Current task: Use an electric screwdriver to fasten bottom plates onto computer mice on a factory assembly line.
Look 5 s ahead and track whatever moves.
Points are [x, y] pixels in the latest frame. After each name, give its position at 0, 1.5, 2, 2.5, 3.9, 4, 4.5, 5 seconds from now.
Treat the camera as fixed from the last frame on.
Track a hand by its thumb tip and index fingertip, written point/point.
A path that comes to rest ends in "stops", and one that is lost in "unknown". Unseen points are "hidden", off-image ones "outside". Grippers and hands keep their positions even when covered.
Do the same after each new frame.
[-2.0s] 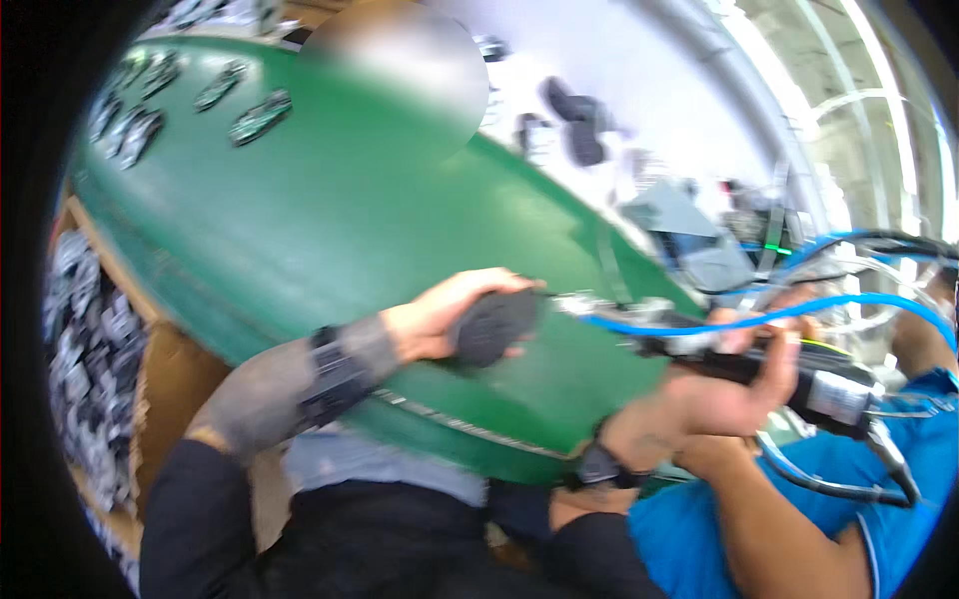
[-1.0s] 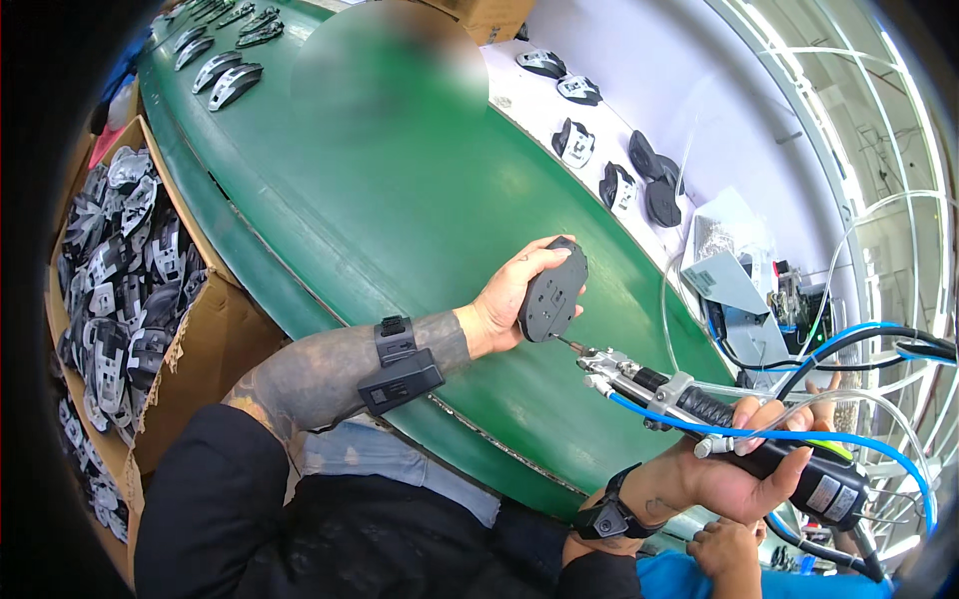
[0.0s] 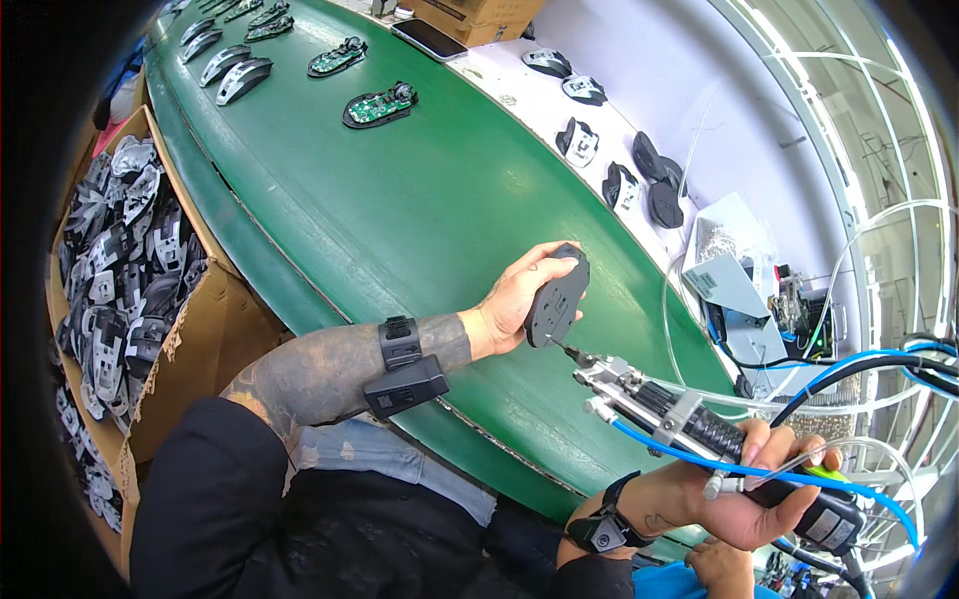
electric screwdriver with blue hose: [719, 437] [713, 442] [710, 440] [772, 453] [753, 462] [756, 461] [762, 434] [784, 428]
computer mouse with black underside: [557, 297] [566, 307] [566, 308] [558, 290] [585, 301] [598, 303] [622, 327] [685, 366]
left hand: [569, 262]/[579, 251] [577, 270]/[595, 262] [578, 274]/[593, 263] [554, 243]/[574, 266] [557, 311]/[586, 254] [570, 316]/[598, 258] [600, 340]/[624, 269] [648, 421]/[683, 313]
right hand: [815, 508]/[843, 452] [811, 513]/[844, 445] [811, 512]/[841, 448] [797, 450]/[821, 406] [732, 474]/[750, 436] [737, 476]/[757, 436] [708, 446]/[730, 423] [690, 394]/[746, 406]

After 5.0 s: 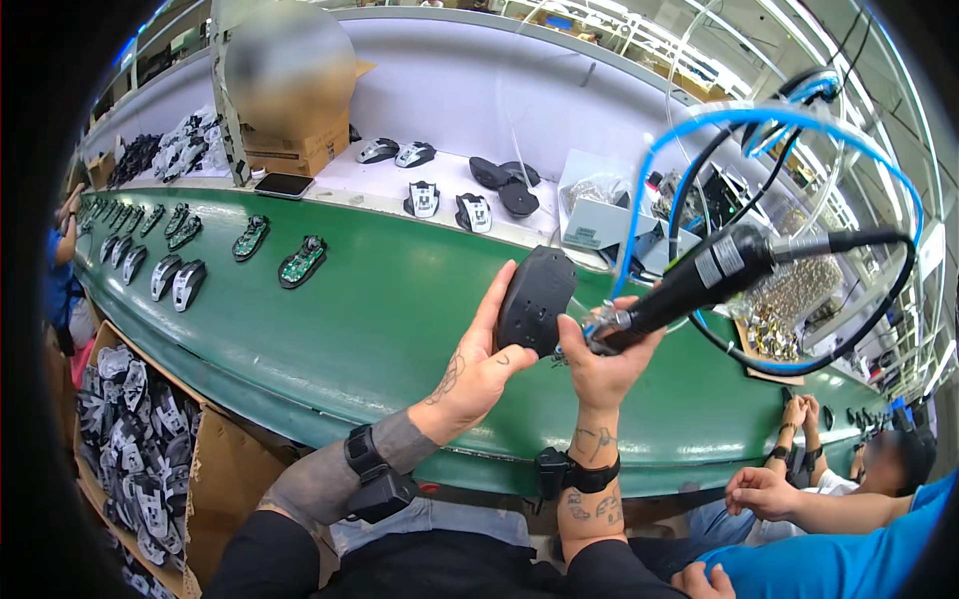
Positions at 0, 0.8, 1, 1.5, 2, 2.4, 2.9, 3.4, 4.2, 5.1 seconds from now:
electric screwdriver with blue hose: [682, 292] [673, 289] [679, 286] [714, 292] hidden hidden hidden [705, 313] [722, 344] hidden
computer mouse with black underside: [535, 302] [519, 288] [521, 291] [540, 302] [227, 470] hidden hidden hidden hidden hidden
silver and black mouse top shell: [187, 285] [187, 285] [187, 285] [187, 285] [187, 285] [187, 285] [187, 285] [187, 285] [333, 253] hidden
left hand: [530, 361]/[511, 267] [492, 297]/[488, 256] [497, 297]/[491, 256] [521, 306]/[512, 270] [220, 480]/[208, 451] unknown
right hand: [562, 321]/[633, 299] [570, 318]/[632, 288] [575, 318]/[634, 291] [619, 320]/[669, 303] [572, 343]/[600, 330] [512, 324]/[540, 303] [520, 344]/[557, 318] [659, 322]/[691, 328] [666, 340]/[702, 333] unknown

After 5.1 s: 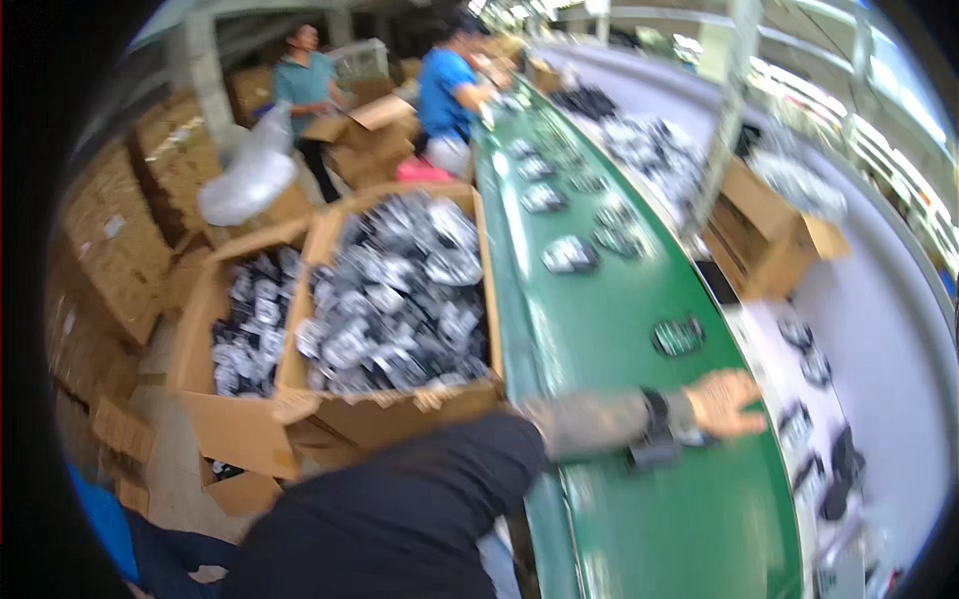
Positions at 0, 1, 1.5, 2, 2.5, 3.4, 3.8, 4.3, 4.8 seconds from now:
black mouse base with circuit board: [688, 402] [688, 402] [693, 449] [715, 567] [717, 593] [712, 597] [712, 598] [707, 588] outside
silver and black mouse top shell: [569, 255] [695, 338] [717, 420] stops
left hand: [756, 425]/[754, 394] [694, 353]/[687, 316] [694, 467]/[725, 439] [743, 540]/[745, 539] [739, 578]/[751, 574] [733, 586]/[749, 585] [737, 587]/[750, 589] [736, 577]/[742, 580] [731, 587]/[741, 594]

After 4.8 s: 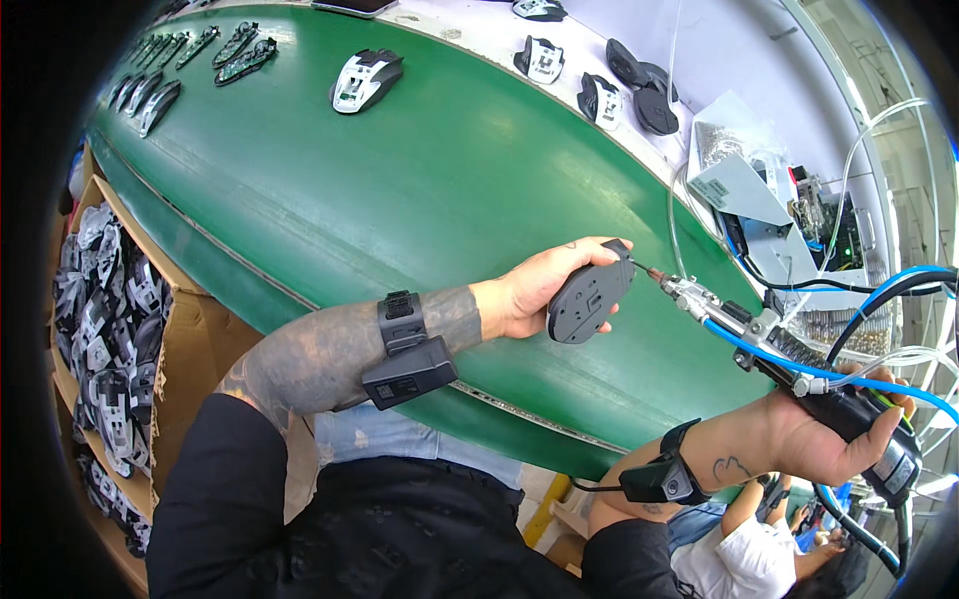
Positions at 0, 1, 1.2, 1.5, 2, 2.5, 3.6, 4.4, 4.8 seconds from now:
electric screwdriver with blue hose: [802, 374] [781, 381] [784, 382] [776, 374] [773, 413] [773, 415] [814, 385] [798, 372] [797, 375]
black mouse base with circuit board: [590, 292] [578, 224] [583, 230] [578, 229] [581, 252] [593, 267] [626, 289] stops
silver and black mouse top shell: [601, 99] [601, 99] [601, 99] [601, 99] [601, 99] [601, 99] [621, 119] [270, 57] [298, 91]
left hand: [608, 255]/[629, 254] [574, 181]/[593, 173] [580, 187]/[600, 177] [576, 186]/[594, 179] [582, 209]/[599, 204] [596, 229]/[616, 222] [633, 162]/[636, 126] [271, 85]/[290, 43] [338, 48]/[318, 37]
right hand: [897, 423]/[903, 395] [883, 444]/[900, 410] [886, 440]/[903, 403] [891, 433]/[906, 390] [882, 496]/[904, 452] [880, 502]/[905, 450] [872, 361]/[887, 334] [885, 363]/[893, 331] [874, 373]/[891, 341]

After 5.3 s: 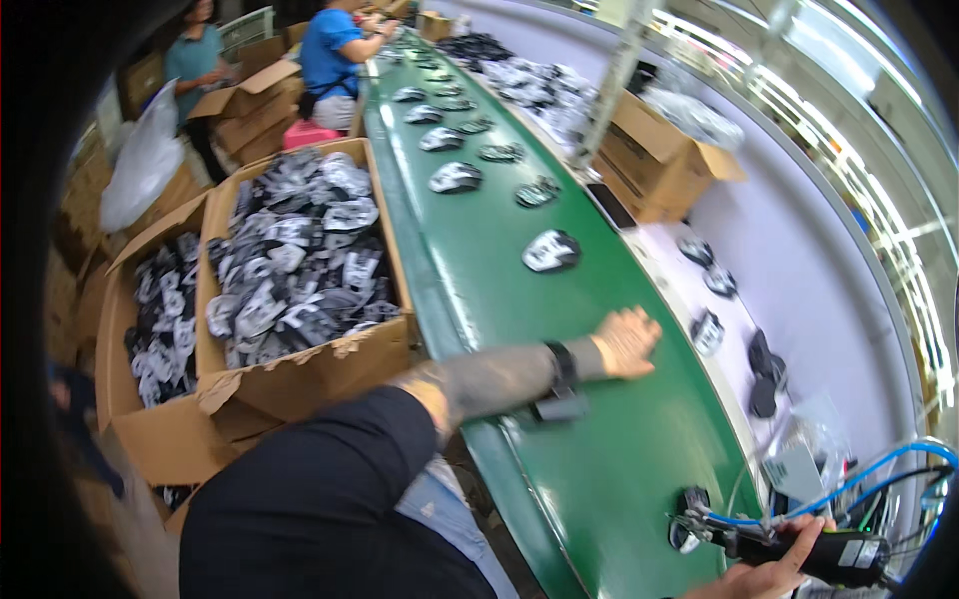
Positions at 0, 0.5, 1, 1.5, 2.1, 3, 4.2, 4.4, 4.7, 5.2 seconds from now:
electric screwdriver with blue hose: [794, 550] [797, 552] [790, 558] [788, 567] [786, 564] [766, 556] [752, 550] [748, 546] [768, 544] [785, 579]
black mouse base with circuit board: [641, 338] [668, 469] [668, 484] [665, 475] [656, 496] [662, 445] [661, 466] [659, 467] [667, 422] [702, 498]
silver and black mouse top shell: [640, 331] hidden hidden hidden hidden hidden hidden hidden [665, 417] [701, 495]
left hand: [649, 367]/[649, 332] [679, 449]/[688, 454] [679, 464]/[691, 471] [676, 452]/[685, 460] [677, 472]/[689, 486] [676, 417]/[689, 420] [676, 439]/[684, 438] [673, 439]/[683, 438] [664, 433]/[674, 406] [649, 340]/[655, 304]
right hand: [819, 519]/[822, 516] [843, 540]/[844, 530] [842, 543]/[826, 546] [847, 567]/[829, 563] [836, 557]/[841, 548] [825, 554]/[834, 527] [819, 562]/[796, 559] [813, 558]/[800, 547] [819, 539]/[810, 525] [826, 562]/[838, 543]

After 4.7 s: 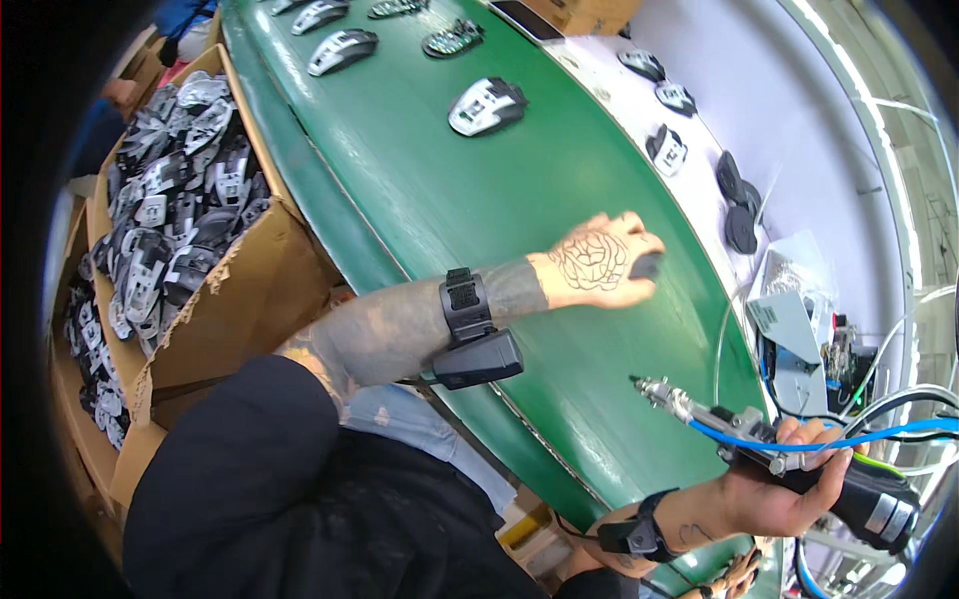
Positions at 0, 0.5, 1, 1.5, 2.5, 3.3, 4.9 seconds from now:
electric screwdriver with blue hose: [787, 457] [801, 498] [818, 488] [811, 472] [808, 487] [813, 487] [776, 473]
black mouse base with circuit board: [644, 270] [695, 364] [736, 470] [736, 470] [736, 470] [736, 470] hidden
black mouse base with circuit board: [490, 112] [490, 112] [709, 337] [688, 373] [672, 365] [683, 389] [654, 328]
silver and black mouse top shell: [641, 262] [693, 358] [734, 465] [734, 465] [734, 465] hidden hidden
left hand: [642, 283]/[652, 249] [610, 167]/[613, 124] [680, 252]/[693, 270] [673, 320]/[692, 326] [665, 311]/[675, 316] [684, 346]/[692, 348] [672, 286]/[679, 285]
right hand: [845, 466]/[836, 442] [846, 489]/[857, 464] [860, 481]/[866, 465] [862, 476]/[867, 458] [857, 499]/[850, 486] [857, 491]/[867, 474] [839, 508]/[855, 467]

